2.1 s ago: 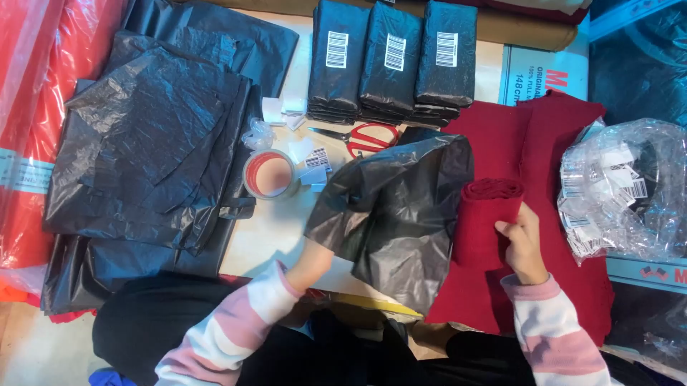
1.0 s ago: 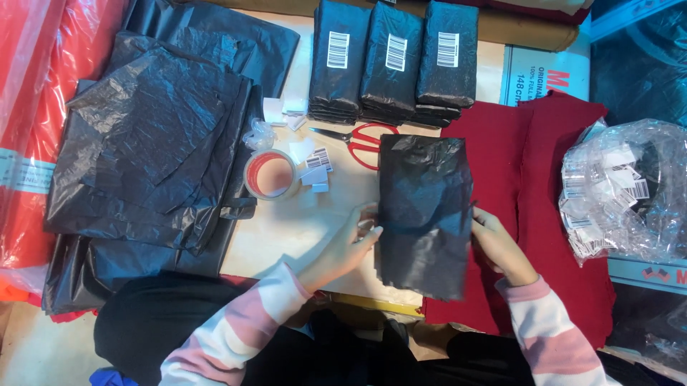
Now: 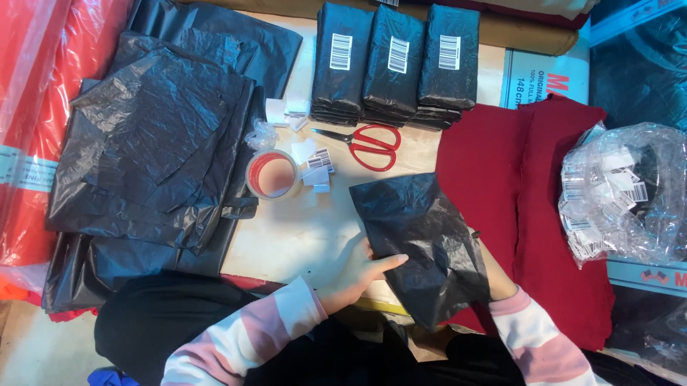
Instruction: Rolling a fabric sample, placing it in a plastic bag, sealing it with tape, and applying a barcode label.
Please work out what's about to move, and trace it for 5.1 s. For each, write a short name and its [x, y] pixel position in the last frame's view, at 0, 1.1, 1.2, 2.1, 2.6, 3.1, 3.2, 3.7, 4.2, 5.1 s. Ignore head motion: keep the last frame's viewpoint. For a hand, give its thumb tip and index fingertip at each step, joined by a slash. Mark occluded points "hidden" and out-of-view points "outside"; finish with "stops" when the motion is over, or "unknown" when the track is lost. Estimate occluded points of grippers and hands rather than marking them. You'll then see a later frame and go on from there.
black plastic bag: [421, 247] [421, 205] [423, 208] [416, 226] [415, 224] [414, 225] [415, 225] [415, 228] [428, 232] [413, 234]
left hand: [412, 252]/[397, 230] [370, 219]/[363, 194] [364, 221]/[361, 198] [343, 221]/[346, 203] [351, 236]/[336, 234] [351, 232]/[329, 246] [354, 233]/[332, 239] [372, 225]/[343, 202] [382, 241]/[361, 226] [372, 224]/[371, 198]
right hand: [459, 221]/[445, 215] [454, 237]/[459, 225] [450, 238]/[454, 220] [496, 221]/[499, 217] [486, 217]/[487, 216] [487, 211]/[494, 214] [480, 216]/[498, 213] [475, 230]/[494, 211] [477, 230]/[483, 236] [479, 224]/[470, 218]

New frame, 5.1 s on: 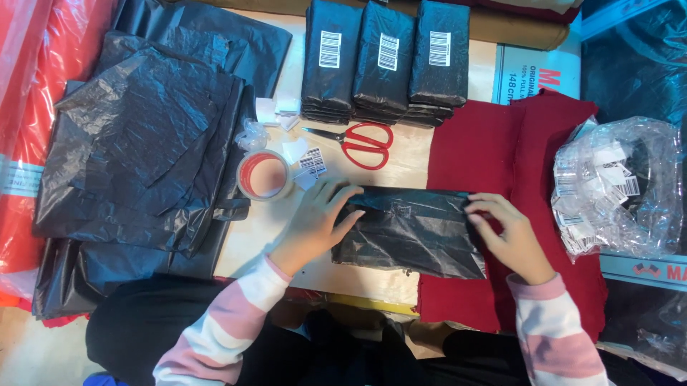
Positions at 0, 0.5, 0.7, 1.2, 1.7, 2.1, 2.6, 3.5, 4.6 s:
left hand: [367, 220]/[365, 195] [375, 240]/[382, 227] [380, 251]/[397, 221] [386, 193]/[393, 187] [381, 180]/[393, 184] [388, 224]/[407, 194] [382, 229]/[411, 212] [365, 254]/[372, 238] [353, 246]/[361, 243]
right hand: [474, 219]/[465, 212] [471, 219]/[465, 209] [447, 260]/[440, 254] [424, 325]/[404, 321] [402, 241]/[402, 218] [387, 234]/[388, 217] [438, 279]/[436, 275] [430, 268]/[429, 249] [422, 276]/[422, 250]

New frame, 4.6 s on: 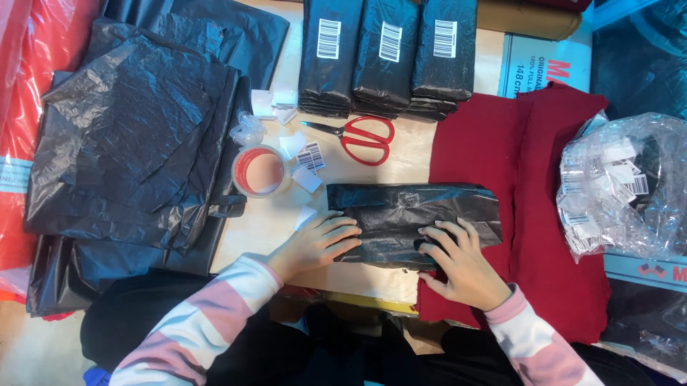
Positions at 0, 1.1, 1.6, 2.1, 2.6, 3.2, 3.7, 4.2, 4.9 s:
left hand: [352, 241]/[360, 239] [352, 235]/[366, 234] [345, 239]/[359, 232] [343, 229]/[354, 226] [349, 214]/[345, 214] [349, 208]/[350, 213] [372, 225]/[393, 217] [393, 239]/[390, 218] [391, 228]/[384, 226]
right hand: [421, 272]/[422, 246] [461, 246]/[460, 248] [456, 247]/[445, 242] [454, 242]/[446, 241] [457, 222]/[452, 229] [455, 220]/[451, 230] [457, 218]/[453, 230] [458, 222]/[452, 226] [454, 220]/[452, 221]

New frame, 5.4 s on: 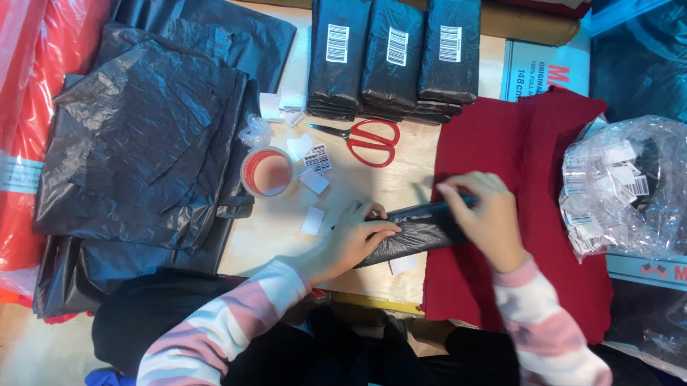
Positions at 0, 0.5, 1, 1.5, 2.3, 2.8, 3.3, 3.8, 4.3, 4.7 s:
black plastic bag: [406, 231] [421, 222] [422, 222] [427, 223] [427, 221] [428, 223] [429, 222] [398, 236] [408, 233] [407, 231]
roll of clear tape: [268, 173] [268, 173] [270, 188] [274, 186] [266, 182] stops
strip of clear tape: hidden hidden hidden hidden hidden hidden hidden [331, 156] [402, 209] [407, 220]
left hand: [394, 230]/[396, 231] [371, 240]/[367, 219] [366, 238]/[365, 215] [331, 248]/[333, 224] [384, 244]/[382, 210] [390, 243]/[383, 212] [391, 243]/[385, 216] [391, 229]/[395, 234] [390, 229]/[394, 230] [390, 227]/[394, 227]
right hand: [438, 191]/[442, 190] [276, 149]/[273, 142] [271, 167]/[274, 164] [279, 168]/[280, 168] [276, 150]/[284, 151] [290, 153]/[288, 150] [291, 147]/[283, 157] [335, 150]/[334, 136] [429, 217]/[417, 207] [415, 224]/[423, 207]

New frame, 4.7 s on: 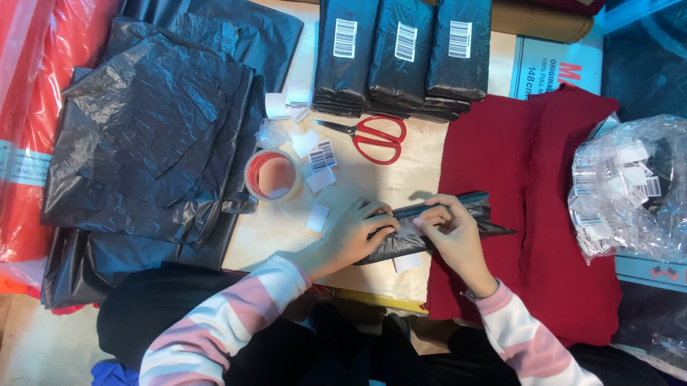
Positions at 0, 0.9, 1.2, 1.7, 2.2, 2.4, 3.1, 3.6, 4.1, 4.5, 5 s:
black plastic bag: [410, 231] [409, 230] [409, 230] [410, 231] [406, 238] [409, 239] [387, 250] [375, 242] [375, 248] [374, 250] [378, 257]
left hand: [393, 226]/[397, 226] [397, 229]/[405, 233] [396, 230]/[402, 230] [398, 235]/[397, 238] [386, 261]/[386, 205] [381, 247]/[378, 195] [367, 190]/[367, 185] [352, 184]/[348, 179] [358, 187]/[358, 183] [362, 187]/[358, 178] [376, 193]/[368, 176]
right hand: [419, 224]/[426, 207] [414, 222]/[426, 203] [427, 219]/[440, 199] [428, 222]/[436, 200] [430, 235]/[416, 210] [438, 248]/[428, 226] [409, 277]/[400, 243] [397, 294]/[393, 280] [394, 298]/[391, 285] [392, 300]/[398, 306] [385, 296]/[382, 296]

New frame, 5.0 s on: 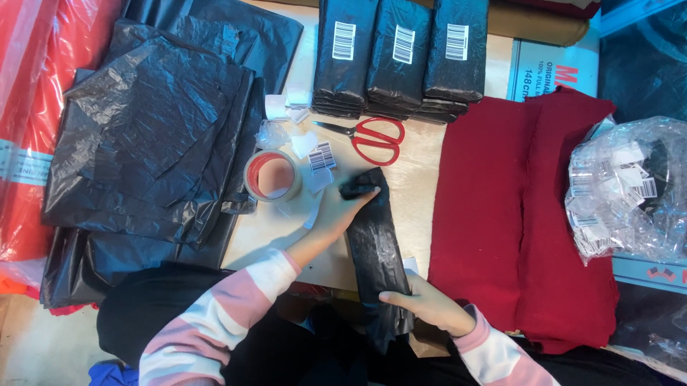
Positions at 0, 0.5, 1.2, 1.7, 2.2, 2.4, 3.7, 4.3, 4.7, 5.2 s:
black plastic bag: [377, 255] [379, 251] [380, 249] [387, 261] [389, 261] [389, 261] [387, 263] stops
small white label: [410, 265] [425, 248] [422, 201] [346, 164] stops
left hand: [375, 192]/[367, 175] [393, 249]/[398, 210] [395, 249]/[389, 211] [400, 238]/[398, 213] [403, 228]/[401, 195] [404, 229]/[401, 197] [378, 206]/[370, 188] [387, 196]/[380, 192] [386, 208]/[388, 196] [392, 216]/[394, 197]
right hand: [384, 295]/[381, 294] [405, 264]/[411, 286] [426, 204]/[424, 202] [410, 176]/[418, 158] [409, 197]/[421, 185] [411, 201]/[423, 185] [395, 210]/[391, 204] [392, 204]/[391, 200] [397, 202]/[392, 201] [396, 199]/[396, 182]

